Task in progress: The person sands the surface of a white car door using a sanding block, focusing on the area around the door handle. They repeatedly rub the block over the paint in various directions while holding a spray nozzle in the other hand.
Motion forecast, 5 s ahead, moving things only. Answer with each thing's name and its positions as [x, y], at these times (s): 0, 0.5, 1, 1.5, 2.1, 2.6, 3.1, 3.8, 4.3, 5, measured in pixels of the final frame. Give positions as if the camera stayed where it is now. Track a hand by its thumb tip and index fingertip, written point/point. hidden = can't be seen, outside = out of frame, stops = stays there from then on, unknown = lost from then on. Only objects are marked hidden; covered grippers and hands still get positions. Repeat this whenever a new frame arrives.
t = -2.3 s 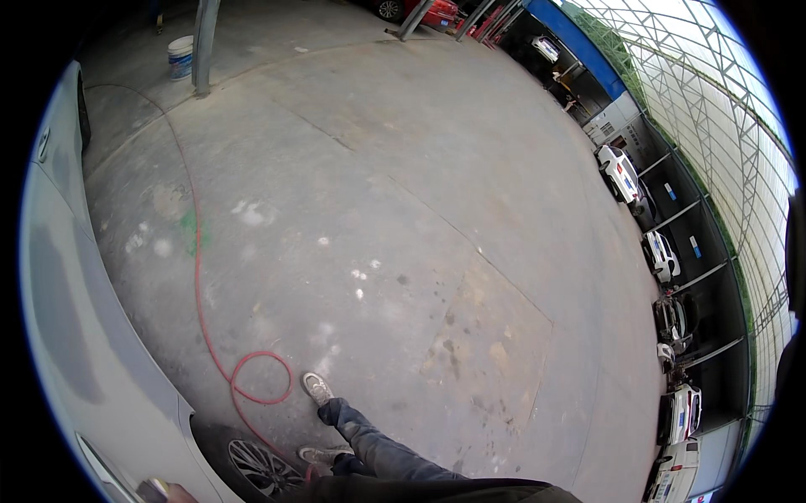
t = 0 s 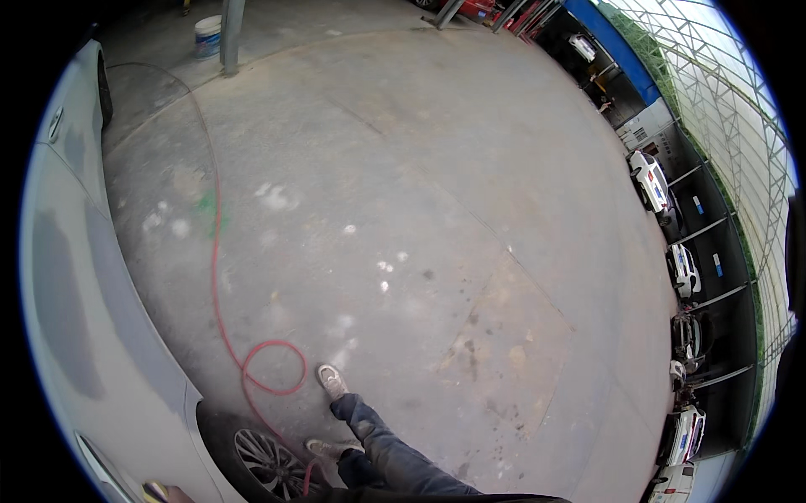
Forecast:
yellow and gray sanding sponge: [156, 492] outside outside outside outside outside outside outside outside outside
right hand: [146, 502]/[151, 494] outside outside outside outside outside outside outside outside outside

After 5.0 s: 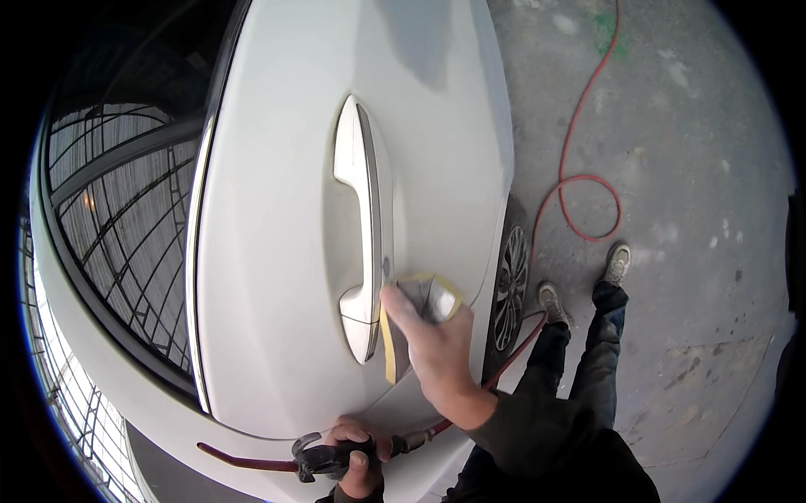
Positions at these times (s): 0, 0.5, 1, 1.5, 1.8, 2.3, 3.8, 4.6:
yellow and gray sanding sponge: [417, 308] [421, 273] [426, 268] [423, 265] [422, 265] [423, 260] [426, 281] [393, 196]
right hand: [390, 282]/[389, 291] [394, 247]/[394, 250] [405, 248]/[398, 245] [395, 262]/[396, 247] [393, 258]/[394, 246] [393, 254]/[396, 242] [391, 275]/[400, 267] [370, 168]/[371, 185]

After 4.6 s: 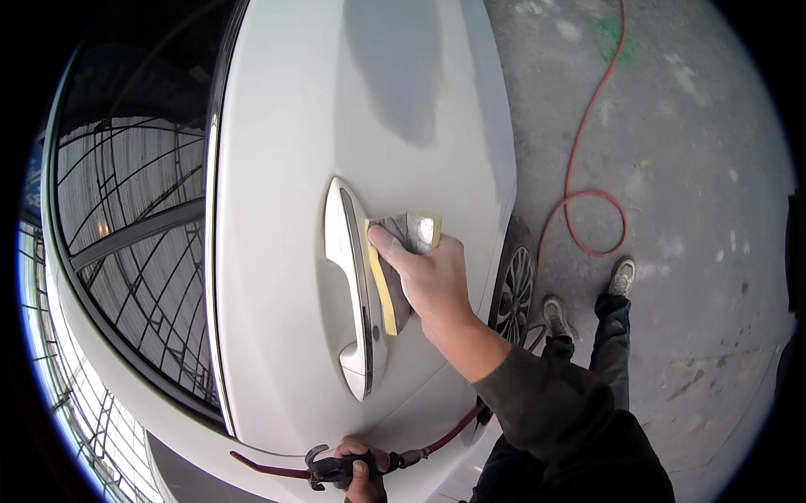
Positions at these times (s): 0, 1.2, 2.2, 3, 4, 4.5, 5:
yellow and gray sanding sponge: [398, 254] [399, 272] [402, 269] [422, 289] [403, 294] [631, 346] [635, 245]
black air blow gun with red nozzle and hose: [338, 469] [338, 469] [339, 471] [337, 470] [371, 417] [390, 388] [513, 498]
left hand: [360, 462]/[363, 448] [356, 462]/[357, 448] [358, 464]/[358, 449] [355, 462]/[355, 448] [355, 416]/[356, 413] [408, 372]/[409, 365] [521, 478]/[510, 477]
right hand: [376, 229]/[377, 241] [377, 232]/[381, 257] [377, 234]/[376, 241] [396, 269]/[398, 264] [383, 282]/[427, 266] [632, 338]/[630, 325] [630, 231]/[622, 224]

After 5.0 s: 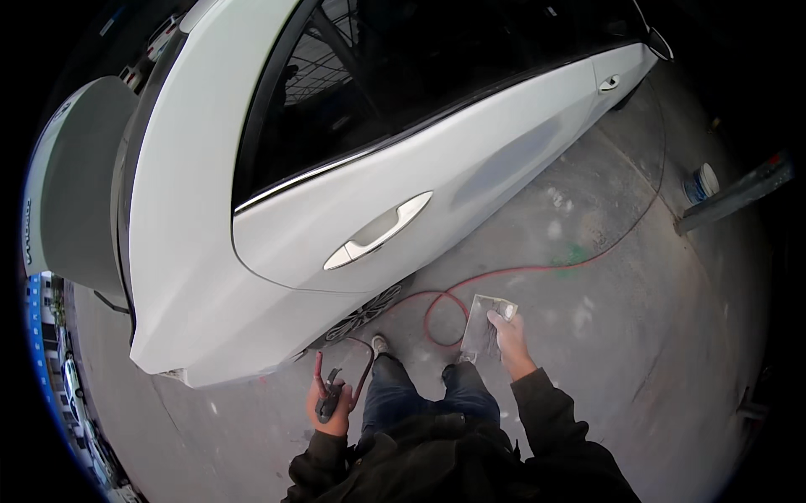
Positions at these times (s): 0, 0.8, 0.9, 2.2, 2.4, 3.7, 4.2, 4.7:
yellow and gray sanding sponge: [485, 323] [443, 258] [445, 248] [440, 228] [437, 230] [466, 210] [446, 204] [460, 195]
black air blow gun with red nozzle and hose: [329, 399] [326, 362] [325, 368] [325, 343] [324, 340] [320, 350] [324, 355] [347, 360]
left hand: [345, 386]/[337, 382] [339, 369]/[329, 356] [340, 370]/[329, 349] [341, 345]/[338, 332] [342, 341]/[337, 329] [337, 352]/[331, 343] [341, 356]/[335, 346] [363, 362]/[357, 351]
right hand: [489, 315]/[487, 312] [437, 237]/[442, 244] [438, 230]/[444, 238] [427, 216]/[434, 221] [425, 215]/[432, 221] [453, 202]/[464, 199] [427, 230]/[413, 219] [436, 220]/[427, 208]

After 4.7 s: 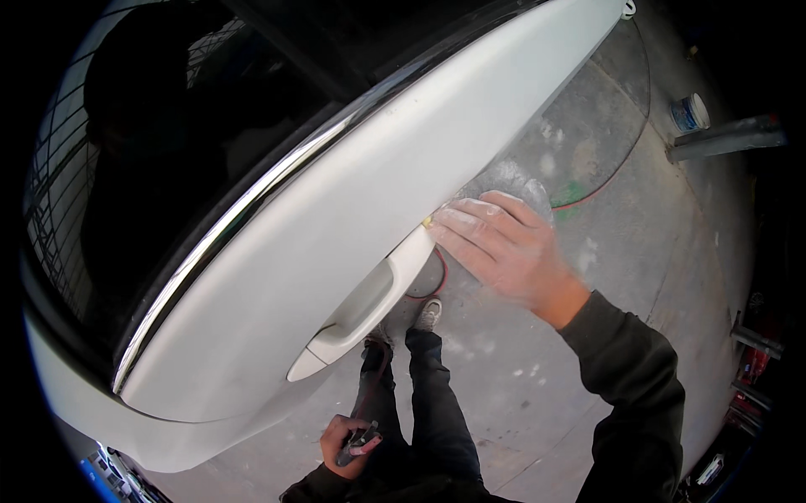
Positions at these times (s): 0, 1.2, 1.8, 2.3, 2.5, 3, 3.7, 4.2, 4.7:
yellow and gray sanding sponge: [497, 199] [439, 253] [462, 227] [449, 246] [484, 215] [461, 224] [439, 253] [480, 243] [412, 233]
black air blow gun with red nozzle and hose: [358, 444] [338, 449] [334, 446] [340, 445] [337, 444] [337, 445] [327, 440] [319, 440] [400, 444]
left hand: [377, 437]/[366, 428] [357, 441]/[352, 437] [353, 439]/[348, 435] [358, 437]/[355, 432] [356, 436]/[352, 431] [356, 437]/[352, 432] [348, 434]/[345, 431] [342, 433]/[336, 425] [419, 429]/[400, 425]
right hand: [455, 252]/[434, 233] [438, 260]/[442, 228] [445, 231]/[447, 208] [441, 241]/[445, 220] [470, 220]/[467, 207] [439, 219]/[451, 209] [422, 247]/[424, 232] [462, 251]/[467, 234] [396, 276]/[388, 279]

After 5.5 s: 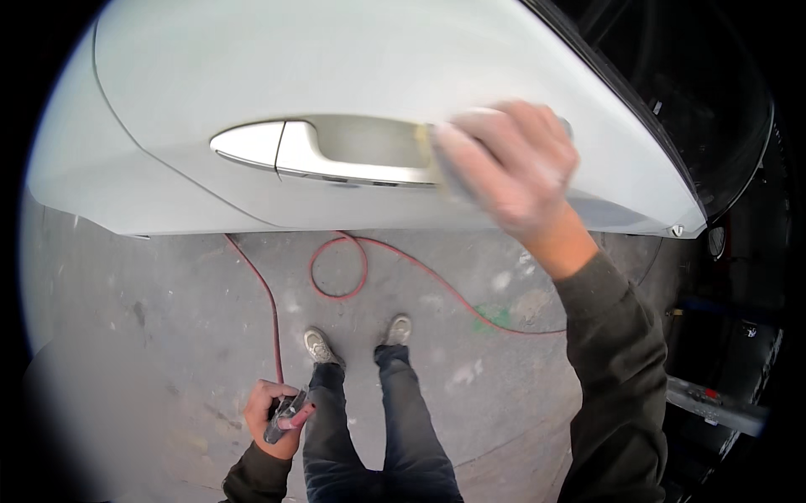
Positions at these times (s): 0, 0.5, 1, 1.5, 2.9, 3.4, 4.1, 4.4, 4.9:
yellow and gray sanding sponge: [453, 157] [441, 164] [459, 161] [536, 182] [403, 166] [330, 145] [417, 139] [333, 171] [329, 166]
black air blow gun with red nozzle and hose: [285, 416] [331, 452] [350, 455] [360, 453] [357, 447] [347, 446] [351, 446] [341, 443] [358, 439]
left hand: [302, 405]/[288, 397] [348, 432]/[329, 428] [367, 435]/[349, 432] [376, 437]/[354, 434] [368, 431]/[348, 427] [360, 431]/[339, 428] [363, 434]/[342, 428] [351, 425]/[333, 424] [376, 421]/[349, 420]
right hand: [471, 151]/[468, 143] [458, 147]/[457, 138] [476, 143]/[470, 141] [528, 169]/[529, 154] [390, 154]/[369, 145] [353, 141]/[323, 135] [417, 136]/[391, 110] [334, 171]/[304, 137] [357, 184]/[304, 159]

